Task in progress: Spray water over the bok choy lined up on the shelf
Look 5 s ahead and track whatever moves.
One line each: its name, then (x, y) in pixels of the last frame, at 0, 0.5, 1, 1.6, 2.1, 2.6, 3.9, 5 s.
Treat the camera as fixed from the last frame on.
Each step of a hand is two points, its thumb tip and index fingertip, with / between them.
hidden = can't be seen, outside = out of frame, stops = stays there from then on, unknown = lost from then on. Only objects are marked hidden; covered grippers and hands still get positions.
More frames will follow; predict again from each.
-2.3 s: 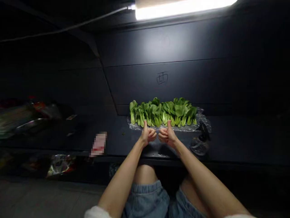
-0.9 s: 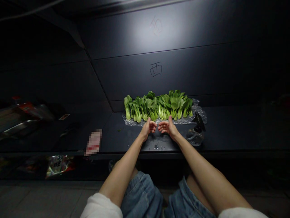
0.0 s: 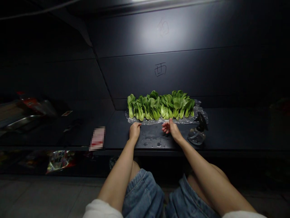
clear spray bottle with black trigger head: (198, 131) (198, 131) (198, 130) (188, 126) (188, 126) (181, 127) (171, 127) (172, 124)
left hand: (139, 126)/(142, 125) (145, 125)/(147, 122) (148, 124)/(149, 121) (153, 125)/(155, 121) (160, 119)/(162, 113) (156, 120)/(158, 116) (156, 122)/(158, 117) (155, 123)/(157, 117)
right hand: (170, 118)/(163, 126) (179, 123)/(175, 115) (193, 121)/(195, 117) (185, 124)/(186, 113) (181, 119)/(180, 116) (173, 118)/(173, 118) (165, 118)/(165, 119) (169, 113)/(168, 114)

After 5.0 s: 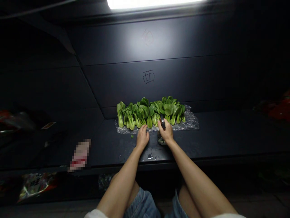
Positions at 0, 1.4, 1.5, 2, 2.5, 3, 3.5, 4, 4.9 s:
clear spray bottle with black trigger head: (162, 133) (161, 135) (159, 135) (152, 134) (146, 136) (140, 136) (135, 135) (133, 135) (145, 134)
left hand: (146, 132)/(148, 125) (144, 132)/(145, 125) (143, 132)/(144, 125) (139, 132)/(140, 126) (133, 132)/(135, 126) (129, 133)/(130, 127) (127, 133)/(127, 127) (127, 131)/(127, 128) (131, 131)/(132, 125)
right hand: (159, 121)/(159, 122) (156, 125)/(156, 126) (153, 125)/(154, 126) (147, 124)/(147, 126) (138, 127)/(140, 128) (132, 130)/(133, 129) (126, 130)/(128, 128) (124, 130)/(125, 127) (138, 125)/(139, 126)

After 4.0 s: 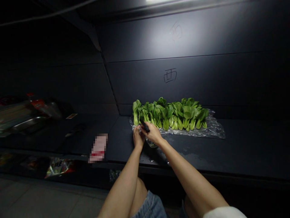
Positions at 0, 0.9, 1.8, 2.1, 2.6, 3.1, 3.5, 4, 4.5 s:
clear spray bottle with black trigger head: (149, 135) (162, 136) (178, 136) (178, 135) (181, 136) (184, 137) (182, 138) (189, 138) (197, 138)
left hand: (141, 130)/(142, 126) (146, 130)/(147, 125) (165, 127)/(163, 122) (167, 127)/(163, 124) (166, 128)/(161, 121) (164, 127)/(164, 124) (163, 127)/(163, 124) (165, 128)/(165, 125) (166, 128)/(166, 126)
right hand: (140, 129)/(142, 126) (156, 126)/(156, 126) (173, 124)/(172, 125) (171, 127)/(171, 125) (175, 126)/(175, 125) (177, 126)/(176, 127) (175, 127)/(173, 128) (182, 126)/(181, 128) (191, 125)/(189, 127)

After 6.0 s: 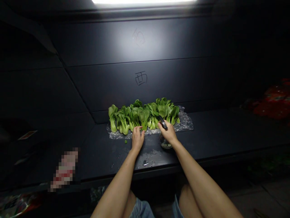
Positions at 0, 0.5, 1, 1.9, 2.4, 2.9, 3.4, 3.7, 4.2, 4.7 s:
clear spray bottle with black trigger head: (165, 134) (173, 135) (172, 136) (164, 135) (162, 136) (158, 137) (153, 139) (149, 139) (145, 140) (143, 140)
left hand: (143, 130)/(142, 127) (143, 131)/(143, 127) (143, 131)/(143, 128) (144, 135)/(146, 130) (144, 136)/(146, 130) (138, 135)/(139, 130) (134, 135)/(135, 130) (131, 134)/(133, 129) (124, 134)/(126, 130) (128, 141)/(128, 142)
right hand: (159, 123)/(158, 125) (168, 123)/(168, 125) (166, 125)/(165, 126) (156, 128)/(158, 126) (156, 127)/(155, 128) (150, 128)/(151, 131) (144, 131)/(145, 134) (139, 132)/(141, 134) (136, 132)/(138, 135) (134, 134)/(134, 133)

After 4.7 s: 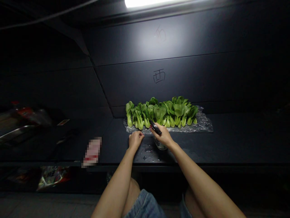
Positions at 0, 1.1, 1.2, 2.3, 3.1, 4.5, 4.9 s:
clear spray bottle with black trigger head: (159, 136) (158, 135) (156, 135) (149, 136) (146, 136) (161, 136) (172, 135)
left hand: (143, 136)/(143, 136) (142, 128)/(142, 123) (140, 128)/(140, 124) (135, 129)/(135, 126) (131, 130)/(133, 125) (141, 128)/(141, 123) (149, 127)/(148, 122)
right hand: (150, 129)/(150, 128) (153, 131)/(151, 127) (152, 131)/(150, 127) (144, 134)/(144, 131) (142, 134)/(141, 130) (153, 127)/(153, 127) (165, 125)/(165, 127)

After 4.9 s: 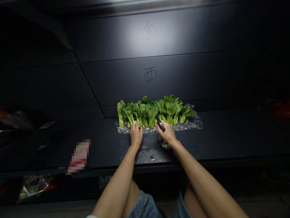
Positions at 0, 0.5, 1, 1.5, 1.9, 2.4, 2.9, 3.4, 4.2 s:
clear spray bottle with black trigger head: (164, 134) (170, 134) (173, 134) (175, 134) (177, 135) (180, 135) (186, 135) (189, 133) (191, 137)
left hand: (141, 127)/(140, 122) (148, 128)/(148, 122) (152, 128)/(153, 123) stops
right hand: (157, 124)/(157, 126) (162, 124)/(162, 126) (165, 125)/(164, 126) (167, 124)/(166, 125) (170, 123)/(169, 126) (173, 123)/(172, 125) (180, 123)/(179, 124) (182, 124)/(181, 121) (186, 123)/(185, 125)

